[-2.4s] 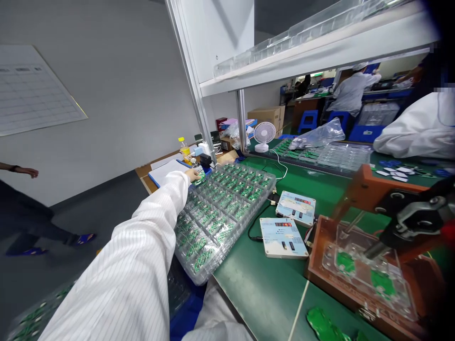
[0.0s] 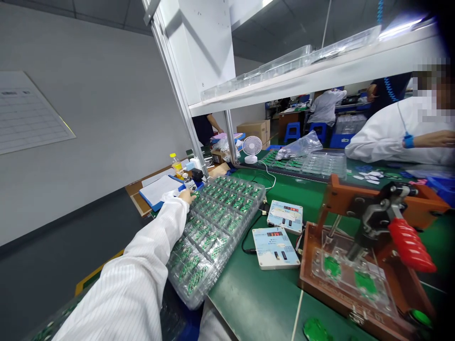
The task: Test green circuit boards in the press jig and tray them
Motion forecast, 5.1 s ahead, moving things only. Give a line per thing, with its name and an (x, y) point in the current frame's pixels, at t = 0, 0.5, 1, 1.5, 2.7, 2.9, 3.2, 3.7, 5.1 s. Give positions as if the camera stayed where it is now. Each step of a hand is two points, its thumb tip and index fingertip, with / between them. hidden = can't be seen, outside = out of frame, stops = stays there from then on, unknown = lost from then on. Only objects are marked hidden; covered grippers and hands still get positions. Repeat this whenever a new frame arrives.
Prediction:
red press lever handle: (411, 246) (411, 246) (411, 246) (411, 246) (406, 243) (408, 245) outside (398, 151) (398, 151)
bunch of green circuit boards: (192, 195) (193, 189) outside outside outside stops
left hand: (198, 195)/(194, 193) (198, 190)/(198, 186) outside outside (308, 301)/(289, 314) (300, 299)/(279, 311) (308, 309)/(286, 321) (312, 274)/(316, 266) unknown

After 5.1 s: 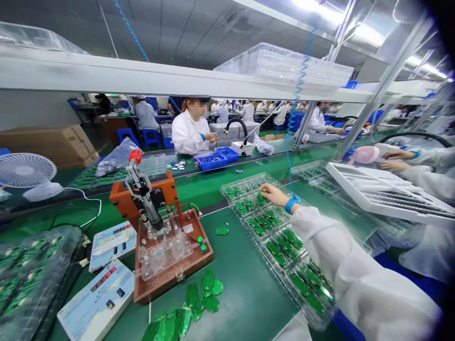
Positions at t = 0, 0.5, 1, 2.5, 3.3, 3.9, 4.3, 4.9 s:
red press lever handle: (135, 157) (135, 157) (135, 157) (135, 157) (135, 157) (92, 195) (119, 222) (140, 222)
right hand: (255, 192)/(255, 188) (252, 193)/(252, 190) (241, 235)/(237, 233) (178, 257)/(174, 250) (177, 186)/(171, 176) (99, 181)/(73, 158) (137, 230)/(99, 223) (155, 243)/(128, 237)

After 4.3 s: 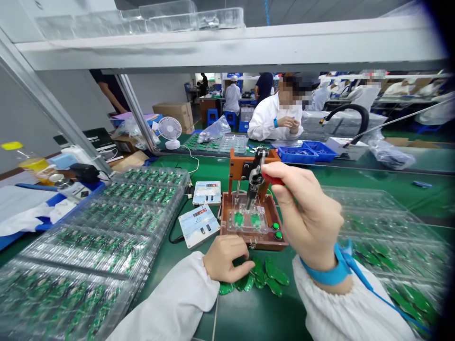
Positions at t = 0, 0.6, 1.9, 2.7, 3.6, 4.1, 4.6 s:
red press lever handle: (272, 176) (263, 184) (265, 189) stops
left hand: (253, 264)/(246, 264) (256, 263)/(248, 264) (202, 232)/(205, 197) (201, 235)/(207, 200) (303, 252)/(293, 255) unknown
right hand: (274, 189)/(263, 171) (263, 207)/(263, 192) (354, 190)/(351, 185) (358, 191)/(352, 190) (315, 288)/(307, 238) (273, 282)/(295, 265) (294, 255)/(284, 230)

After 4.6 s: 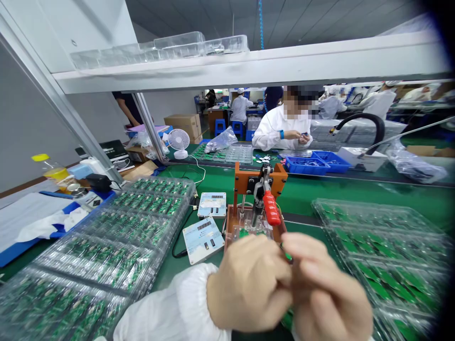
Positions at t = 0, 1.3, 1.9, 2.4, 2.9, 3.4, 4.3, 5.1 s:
red press lever handle: (271, 208) (268, 197) (268, 196) (267, 197) (267, 137) (265, 142) stops
green oval circuit board: (243, 234) (243, 234) (243, 234) (243, 234) (243, 234) (245, 238) (312, 277) (358, 210)
green oval circuit board: (262, 239) (262, 239) (262, 239) (262, 239) (262, 239) (261, 241) (315, 279) (360, 215)
left hand: (283, 260)/(283, 274) (304, 275)/(300, 217) (306, 277)/(300, 218) (294, 273)/(304, 221) (232, 209)/(228, 179) (239, 232)/(241, 223) (258, 287)/(262, 266) (247, 266)/(253, 256)
right hand: (304, 289)/(291, 259) (272, 228)/(278, 203) (272, 228)/(277, 203) (275, 226)/(273, 204) (268, 121)/(257, 128) (264, 232)/(260, 226) (316, 269)/(316, 265) (350, 203)/(354, 200)

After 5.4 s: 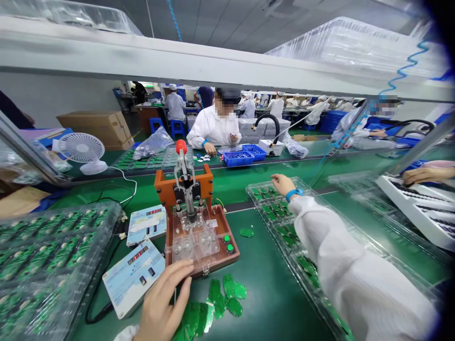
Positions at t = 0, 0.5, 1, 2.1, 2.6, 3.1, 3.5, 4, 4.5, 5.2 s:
red press lever handle: (181, 147) (181, 147) (181, 147) (181, 147) (181, 147) (181, 147) (166, 166) (174, 219) (184, 216) (185, 217)
green oval circuit board: hidden (176, 325) (181, 327) (187, 252) stops
green oval circuit board: hidden (229, 290) (233, 291) (206, 248) (203, 252) (199, 251) (199, 251) (199, 251) (199, 251) hidden
left hand: (184, 280)/(192, 271) (181, 293)/(183, 296) outside (191, 258)/(188, 251) (189, 257)/(189, 249) (181, 257)/(183, 250) (153, 249)/(159, 245) (154, 246)/(160, 244) (146, 255)/(149, 234) (150, 278)/(157, 232)
right hand: (267, 179)/(269, 176) (243, 266)/(238, 267) (233, 300)/(226, 288) (208, 252)/(204, 241) (207, 254)/(203, 247) (197, 141)/(193, 146) (167, 133)/(156, 118) (193, 237)/(167, 233) (192, 241)/(177, 234) (192, 242)/(177, 236)

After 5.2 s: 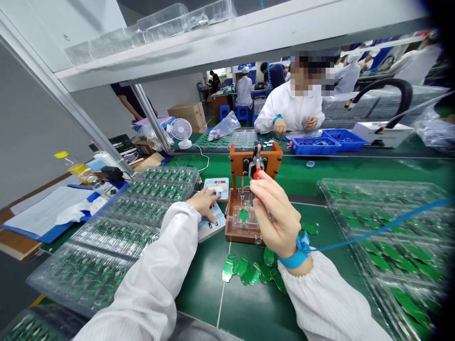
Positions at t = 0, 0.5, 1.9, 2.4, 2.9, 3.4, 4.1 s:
left hand: (214, 225)/(220, 196) (208, 226)/(214, 194) (228, 202)/(228, 212) (240, 214)/(235, 228) stops

